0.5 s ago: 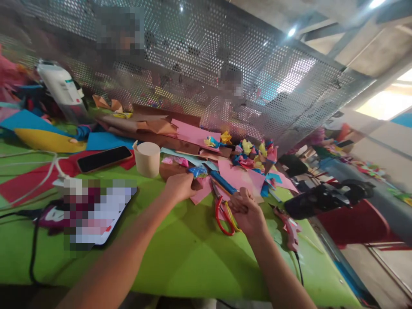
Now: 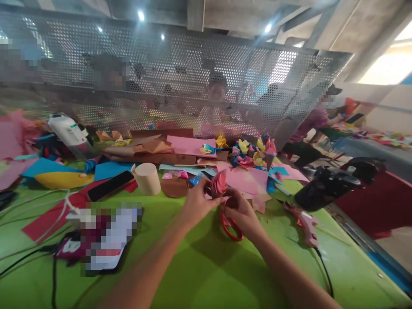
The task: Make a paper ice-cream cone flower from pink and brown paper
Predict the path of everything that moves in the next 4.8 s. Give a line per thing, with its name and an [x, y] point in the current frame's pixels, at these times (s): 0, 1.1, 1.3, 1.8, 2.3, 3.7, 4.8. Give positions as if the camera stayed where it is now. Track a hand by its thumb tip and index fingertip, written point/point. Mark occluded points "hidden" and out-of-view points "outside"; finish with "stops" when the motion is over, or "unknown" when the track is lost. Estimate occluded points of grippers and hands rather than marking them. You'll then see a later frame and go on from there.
left hand: [224, 198]/[214, 190] [226, 201]/[220, 192] [225, 202]/[221, 191] [228, 202]/[222, 190] [222, 198]/[217, 187] [227, 196]/[222, 191] [228, 197]/[226, 193]
right hand: [219, 208]/[221, 194] [229, 197]/[227, 196] [232, 198]/[230, 200] [231, 194]/[229, 192] [240, 189]/[238, 192] [218, 206]/[215, 199] [218, 207]/[216, 200]

